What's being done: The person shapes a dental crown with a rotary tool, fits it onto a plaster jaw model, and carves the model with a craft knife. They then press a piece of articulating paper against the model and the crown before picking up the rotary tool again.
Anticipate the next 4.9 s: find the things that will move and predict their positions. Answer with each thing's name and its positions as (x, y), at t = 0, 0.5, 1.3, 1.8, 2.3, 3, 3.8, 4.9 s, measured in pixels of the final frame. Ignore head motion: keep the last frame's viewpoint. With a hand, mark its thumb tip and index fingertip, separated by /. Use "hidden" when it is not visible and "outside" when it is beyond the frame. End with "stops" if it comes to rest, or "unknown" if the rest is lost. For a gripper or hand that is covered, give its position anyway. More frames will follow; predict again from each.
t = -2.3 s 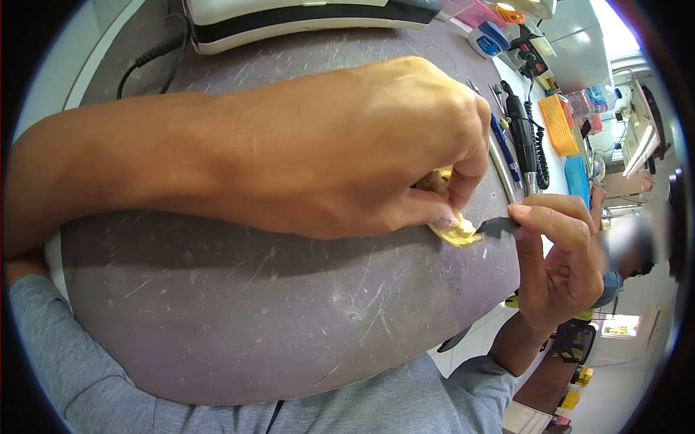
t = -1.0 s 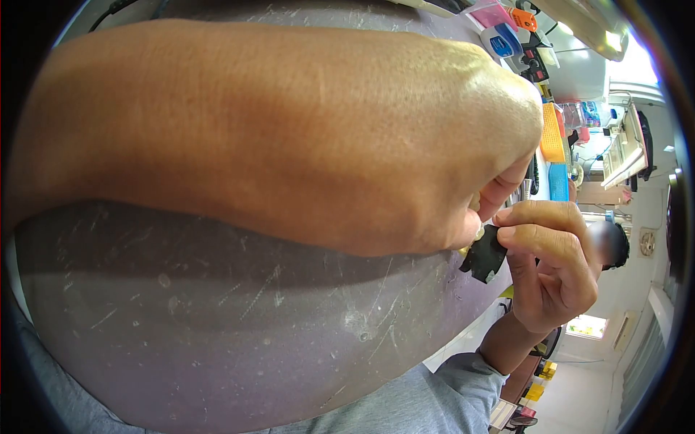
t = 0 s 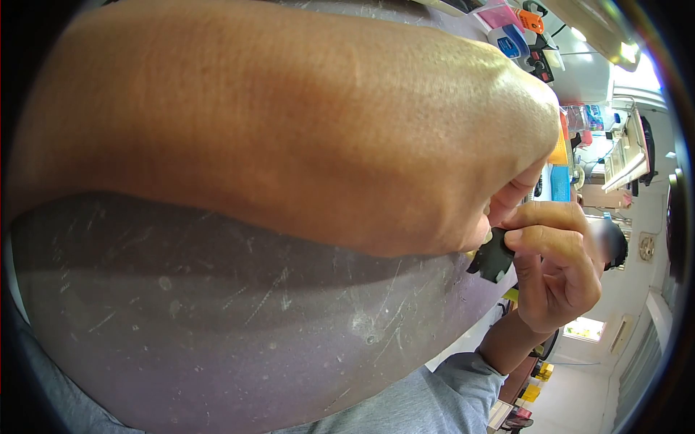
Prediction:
left hand: (480, 229)/(507, 213) (476, 223)/(493, 206) (479, 223)/(490, 207) (477, 227)/(482, 210) (471, 197)/(473, 178) (480, 201)/(477, 187) (471, 201)/(470, 184) (466, 220)/(460, 199)
right hand: (496, 237)/(511, 229) (499, 236)/(515, 227) (493, 229)/(506, 226) (495, 258)/(544, 210) (466, 265)/(518, 208) (491, 251)/(524, 215) (486, 251)/(503, 237) (499, 233)/(510, 230)

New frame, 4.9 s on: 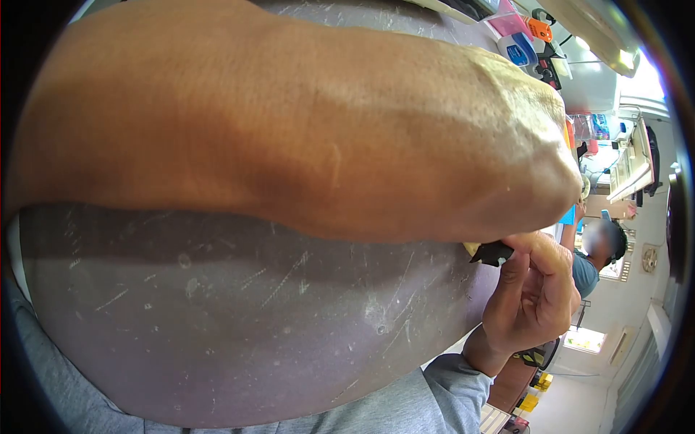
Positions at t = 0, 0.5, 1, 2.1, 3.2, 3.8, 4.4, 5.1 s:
dark articulating paper piece: (492, 254) (496, 253) (495, 252) (499, 252) (546, 236) (518, 190) (490, 153) (490, 153)
small dental crown: hidden hidden hidden hidden hidden hidden (580, 205) (511, 329)
black corded rotary tool: (545, 171) (545, 171) (545, 171) (545, 171) (545, 171) (545, 171) (562, 169) (587, 310)
left hand: (472, 218)/(466, 198) (472, 220)/(466, 200) (481, 223)/(472, 200) (481, 214)/(477, 193) (480, 197)/(480, 180) (469, 230)/(485, 216) (596, 230)/(548, 218) (508, 342)/(509, 329)
right hand: (503, 233)/(513, 230) (511, 236)/(545, 218) (486, 253)/(530, 225) (510, 236)/(524, 228) (561, 237)/(559, 230) (593, 183)/(589, 174) (554, 181)/(538, 198) (577, 283)/(570, 247)

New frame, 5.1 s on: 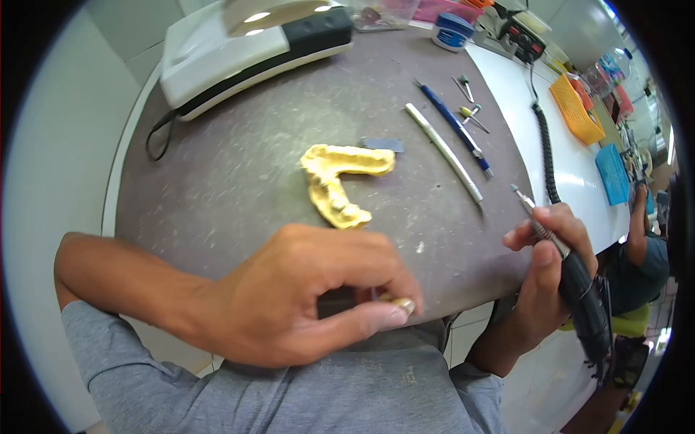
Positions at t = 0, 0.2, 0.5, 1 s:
small dental crown: (403, 307) (403, 318) (469, 280) (497, 250)
black corded rotary tool: (576, 284) (598, 205) (560, 119) (549, 153)
left hand: (395, 322)/(405, 308) (404, 323)/(408, 315) (482, 291)/(469, 288) (498, 250)/(499, 242)
right hand: (548, 246)/(538, 203) (571, 178)/(545, 190) (539, 98)/(514, 106) (531, 105)/(509, 90)

